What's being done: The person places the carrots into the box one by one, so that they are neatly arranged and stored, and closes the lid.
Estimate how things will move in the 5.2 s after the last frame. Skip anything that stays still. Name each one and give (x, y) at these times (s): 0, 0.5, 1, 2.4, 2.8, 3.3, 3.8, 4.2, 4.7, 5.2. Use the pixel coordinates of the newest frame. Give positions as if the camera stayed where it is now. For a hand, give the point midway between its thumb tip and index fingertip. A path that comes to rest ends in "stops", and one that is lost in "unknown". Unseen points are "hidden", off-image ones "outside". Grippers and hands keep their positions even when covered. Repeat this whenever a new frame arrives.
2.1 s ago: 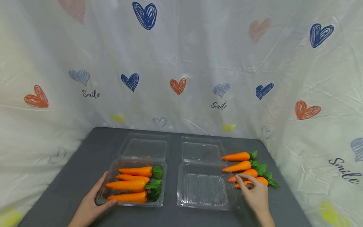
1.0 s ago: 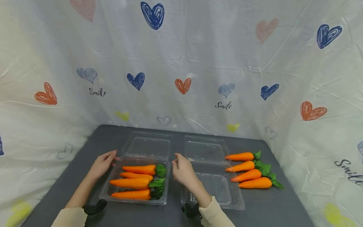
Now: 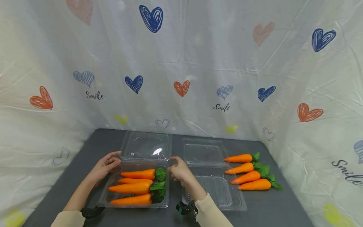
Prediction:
clear plastic clamshell box of carrots: (138, 180) (137, 181) (137, 187) (135, 189) (135, 189) (136, 188) (134, 187) (134, 185) (133, 186) (126, 169)
left hand: (119, 157) (116, 161) (114, 168) (103, 188) (103, 192) (101, 197) (99, 196) (100, 197) (99, 192) (100, 176)
right hand: (168, 164) (167, 166) (168, 171) (167, 181) (166, 190) (163, 196) (159, 202) (160, 204) (159, 196) (145, 178)

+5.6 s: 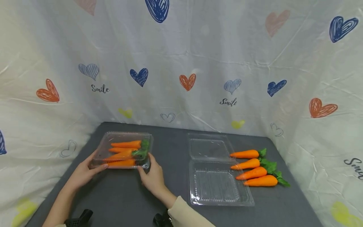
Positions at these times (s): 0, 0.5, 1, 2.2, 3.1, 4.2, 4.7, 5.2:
orange toy carrot: (265, 181) (265, 181) (265, 181) (265, 181) (264, 182) (265, 184) (272, 180) (262, 168)
left hand: (101, 157) (97, 151) (89, 150) (190, 186) (194, 186) stops
right hand: (142, 159) (138, 153) (142, 155) (264, 173) (267, 178) (269, 183) (274, 178) (265, 169)

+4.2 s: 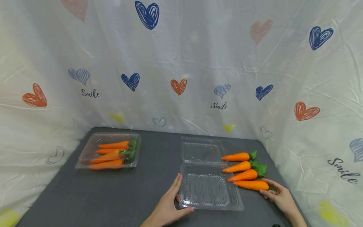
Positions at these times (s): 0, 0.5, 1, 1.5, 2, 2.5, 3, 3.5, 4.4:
orange toy carrot: (256, 185) (262, 181) (252, 170) (224, 172) (209, 175) stops
right hand: (260, 185) (264, 180) (255, 170) (228, 173) (212, 175) (213, 176) (232, 167) (259, 167) (252, 175)

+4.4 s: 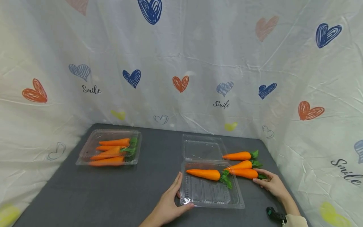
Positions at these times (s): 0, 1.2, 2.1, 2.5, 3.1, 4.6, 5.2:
orange toy carrot: (246, 173) (253, 170) (209, 181) (208, 183) stops
right hand: (253, 174) (257, 175) (215, 184) (214, 185) (236, 170) (248, 169) (250, 171)

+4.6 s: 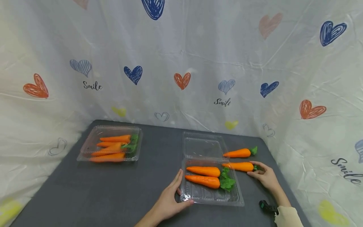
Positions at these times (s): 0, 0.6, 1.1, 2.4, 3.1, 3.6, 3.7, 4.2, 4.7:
orange toy carrot: (242, 166) (245, 168) (254, 169) (212, 190) (209, 195) stops
right hand: (248, 167) (250, 169) (260, 173) (218, 193) (230, 172) (250, 156) (250, 155) (243, 154) (243, 156)

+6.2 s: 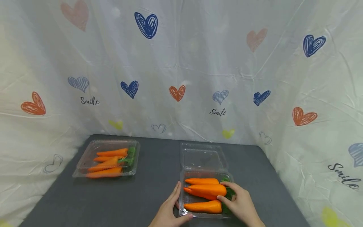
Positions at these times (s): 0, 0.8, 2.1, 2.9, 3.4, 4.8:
clear plastic clamshell box: (208, 187) (208, 187) (208, 187) (209, 187) (211, 192) (211, 196)
orange toy carrot: (212, 190) (207, 183) (206, 187) stops
left hand: (186, 196) (186, 196) (173, 169) (180, 170) (180, 176) (183, 205)
right hand: (217, 189) (210, 183) (231, 169) (226, 169) unknown

